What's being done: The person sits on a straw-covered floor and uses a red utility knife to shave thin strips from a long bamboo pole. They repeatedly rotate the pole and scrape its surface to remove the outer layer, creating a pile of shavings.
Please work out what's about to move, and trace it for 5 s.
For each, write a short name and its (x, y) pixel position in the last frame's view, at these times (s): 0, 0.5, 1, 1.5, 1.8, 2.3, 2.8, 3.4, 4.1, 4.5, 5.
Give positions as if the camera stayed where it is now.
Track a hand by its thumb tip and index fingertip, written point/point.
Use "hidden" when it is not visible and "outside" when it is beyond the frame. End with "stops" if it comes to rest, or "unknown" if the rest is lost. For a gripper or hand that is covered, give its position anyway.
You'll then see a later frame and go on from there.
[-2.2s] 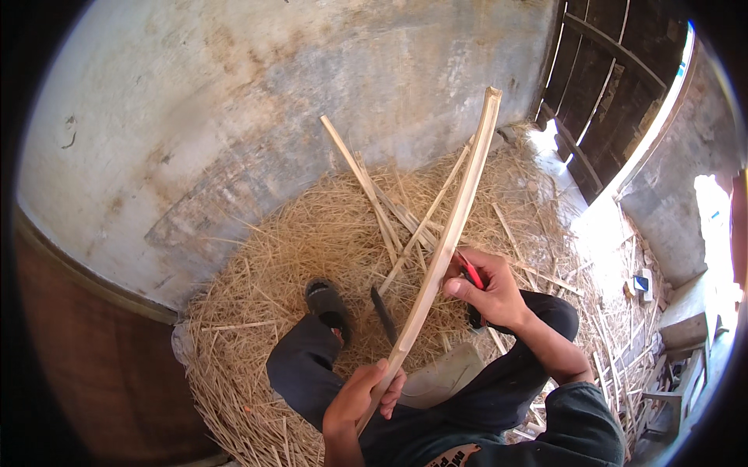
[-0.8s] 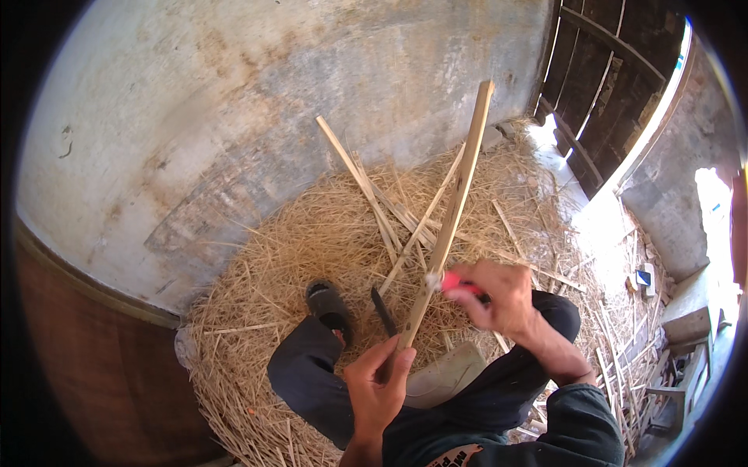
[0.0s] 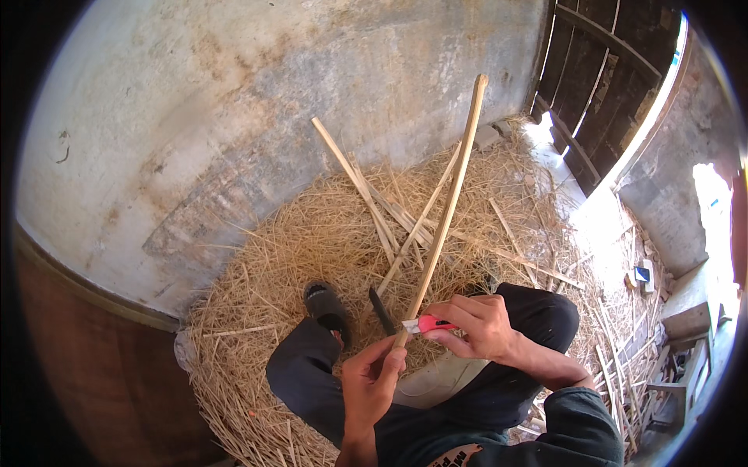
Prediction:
long split bamboo strip: (435, 255) (430, 252) (448, 288) (433, 298) (414, 268) (424, 251) (431, 248) (431, 242) (444, 287) (431, 273) (434, 272)
red utility knife: (437, 325) (436, 316) (505, 200) (535, 184) (497, 227) (444, 307) (425, 327) (429, 322) (516, 203) (445, 309) (453, 303)
left hand: (400, 351)/(403, 336) (402, 350)/(398, 336) (410, 373)/(408, 362) (390, 381)/(398, 374) (379, 350)/(400, 353) (384, 337)/(411, 343) (400, 343)/(404, 332) (405, 343)/(398, 331) (403, 374)/(400, 365) (404, 355)/(391, 343) (404, 360)/(393, 344)
right hand: (427, 336)/(429, 312) (427, 329)/(431, 303) (495, 208)/(495, 199) (533, 181)/(533, 182) (499, 233)/(504, 230) (435, 318)/(436, 297) (419, 338)/(418, 312) (422, 335)/(425, 310) (503, 209)/(506, 200) (433, 322)/(439, 297) (439, 313)/(445, 290)

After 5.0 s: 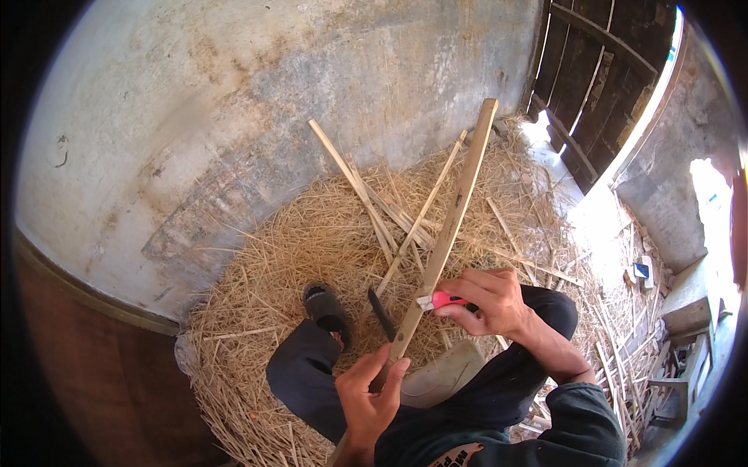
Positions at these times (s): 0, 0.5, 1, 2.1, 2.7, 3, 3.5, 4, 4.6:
long split bamboo strip: (432, 271) (456, 297) (445, 301) (430, 266) (437, 287) (439, 296) (426, 282) (441, 266) (458, 287)
red utility knife: (451, 301) (525, 192) (516, 189) (438, 308) (484, 211) (505, 186) (498, 203) (500, 192) (503, 176)
left hand: (404, 359)/(392, 343) (411, 385)/(402, 372) (401, 386)/(397, 374) (400, 354)/(404, 345) (398, 372)/(402, 363) (398, 383)/(402, 377) (382, 362)/(407, 368) (391, 354)/(417, 368) (399, 369)/(414, 398)
right hand: (438, 312)/(443, 288) (509, 202)/(511, 193) (509, 190)/(507, 186) (427, 319)/(430, 299) (477, 221)/(477, 214) (496, 185)/(495, 185) (485, 199)/(471, 199) (497, 162)/(467, 151) (500, 158)/(475, 131)

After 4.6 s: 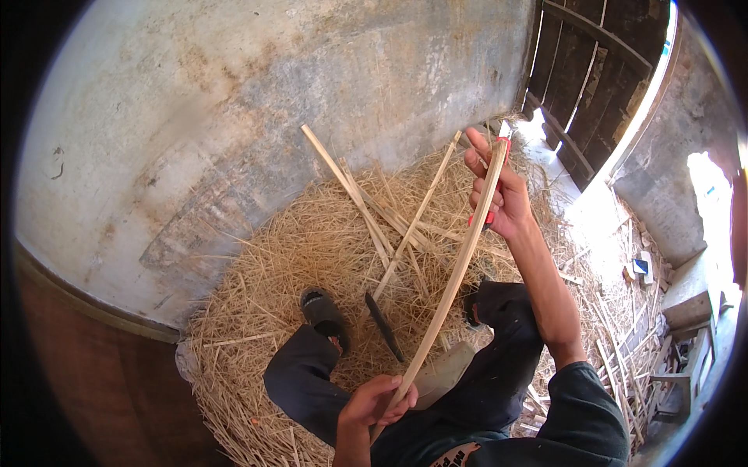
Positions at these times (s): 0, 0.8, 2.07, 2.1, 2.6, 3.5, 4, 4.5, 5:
long split bamboo strip: (451, 292) (423, 293) (380, 278) (383, 276) (426, 255) (408, 218) (413, 216) (414, 221) (433, 261)
red utility knife: (496, 177) (492, 181) (465, 220) (465, 219) (461, 248) (421, 314) (417, 316) (419, 310) (470, 229)
left hand: (395, 374)/(411, 402) (388, 365)/(412, 390) (362, 349)/(384, 370) (364, 348)/(386, 369) (405, 345)/(409, 328) (388, 337)/(393, 323) (396, 332)/(397, 321) (395, 334)/(398, 325) (403, 356)/(409, 351)
right hand: (492, 159)/(466, 133) (468, 165)/(462, 175) (454, 238)/(464, 229) (450, 237)/(459, 227) (421, 266)/(418, 257) (414, 328)/(417, 304) (412, 329)/(412, 302) (415, 316)/(418, 293) (455, 236)/(459, 219)

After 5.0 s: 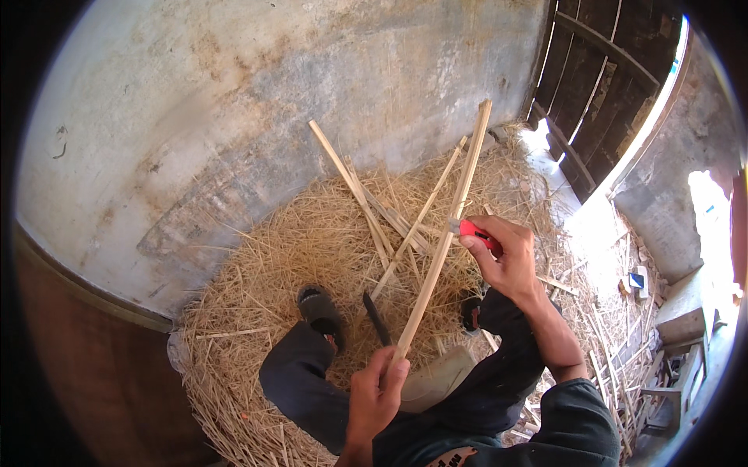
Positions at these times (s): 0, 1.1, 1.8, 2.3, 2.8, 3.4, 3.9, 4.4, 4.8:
long split bamboo strip: (437, 264) (419, 228) (416, 242) (443, 278) (436, 268) (430, 268) (425, 243) (421, 233) (415, 236)
red utility knife: (477, 233) (422, 309) (423, 298) (527, 169) (483, 225) (490, 230) (429, 310) (417, 324) (419, 320)
left hand: (403, 358)/(409, 353) (398, 327)/(404, 331) (388, 336)/(396, 346) (399, 371)/(401, 378) (395, 358)/(393, 370) (409, 342)/(399, 331) (413, 331)/(397, 311) (420, 332)/(398, 306) (416, 330)/(398, 305)
right hand: (462, 240)/(466, 224) (413, 322)/(416, 299) (416, 310)/(420, 288) (516, 170)/(516, 168) (457, 232)/(449, 218) (464, 236)/(457, 219) (421, 323)/(426, 300) (414, 333)/(415, 310) (415, 330)/(417, 307)

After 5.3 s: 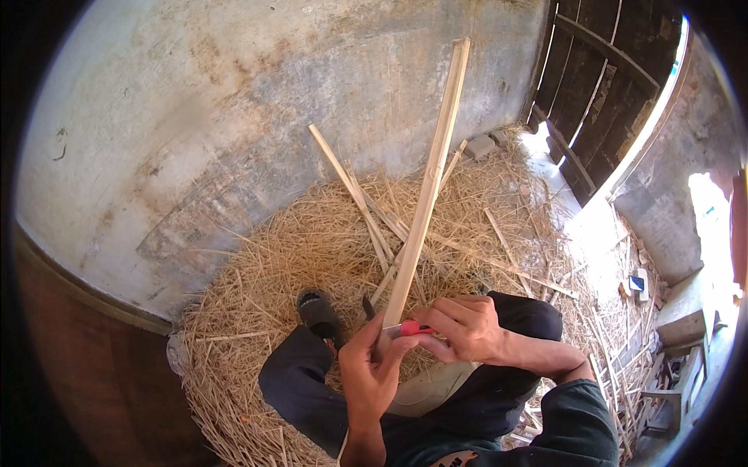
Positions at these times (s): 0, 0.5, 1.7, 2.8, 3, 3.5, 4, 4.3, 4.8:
long split bamboo strip: (416, 238) (421, 239) (418, 252) (410, 293) (406, 278) (414, 262) (417, 264) (415, 266) (435, 306)
red utility knife: (416, 328) (424, 320) (421, 322) (490, 201) (480, 216) (427, 307) (425, 314) (427, 310) (504, 200)
left hand: (413, 332)/(396, 309) (406, 336)/(395, 315) (406, 339)/(394, 322) (385, 374)/(383, 365) (381, 366)/(393, 357) (392, 348)/(399, 335) (402, 341)/(395, 327) (402, 341)/(396, 330) (404, 384)/(398, 374)
right hand: (414, 338)/(416, 313) (420, 321)/(427, 298) (413, 332)/(419, 312) (487, 206)/(482, 204) (477, 224)/(469, 221) (419, 321)/(423, 299) (416, 328)/(421, 305) (418, 324)/(423, 300) (491, 200)/(494, 195)

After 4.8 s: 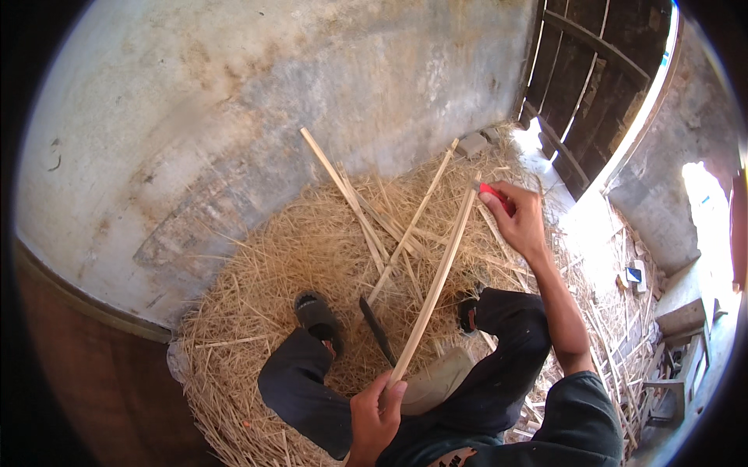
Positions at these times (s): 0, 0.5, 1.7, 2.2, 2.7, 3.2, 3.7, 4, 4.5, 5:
long split bamboo strip: (430, 304) (399, 295) (428, 306) (440, 305) (430, 309) (412, 280) (414, 264) (412, 264) (409, 275) (414, 294)
red utility knife: (496, 196) (485, 213) (515, 209) (508, 213) (508, 214) (477, 244) (429, 309) (430, 304) (437, 286) (467, 232)
left hand: (402, 382)/(396, 373) (380, 372)/(372, 364) (394, 384)/(392, 377) (398, 389)/(399, 380) (399, 383)/(399, 374) (389, 348)/(394, 341) (398, 335)/(395, 326) (397, 336)/(396, 327) (396, 342)/(396, 334) (397, 356)/(396, 352)
right hand: (482, 196)/(485, 191) (469, 215)/(473, 189) (493, 198)/(484, 187) (490, 210)/(474, 192) (484, 210)/(469, 198) (469, 255)/(466, 243) (421, 320)/(420, 298) (422, 314)/(424, 289) (426, 299)/(427, 276) (450, 244)/(453, 229)

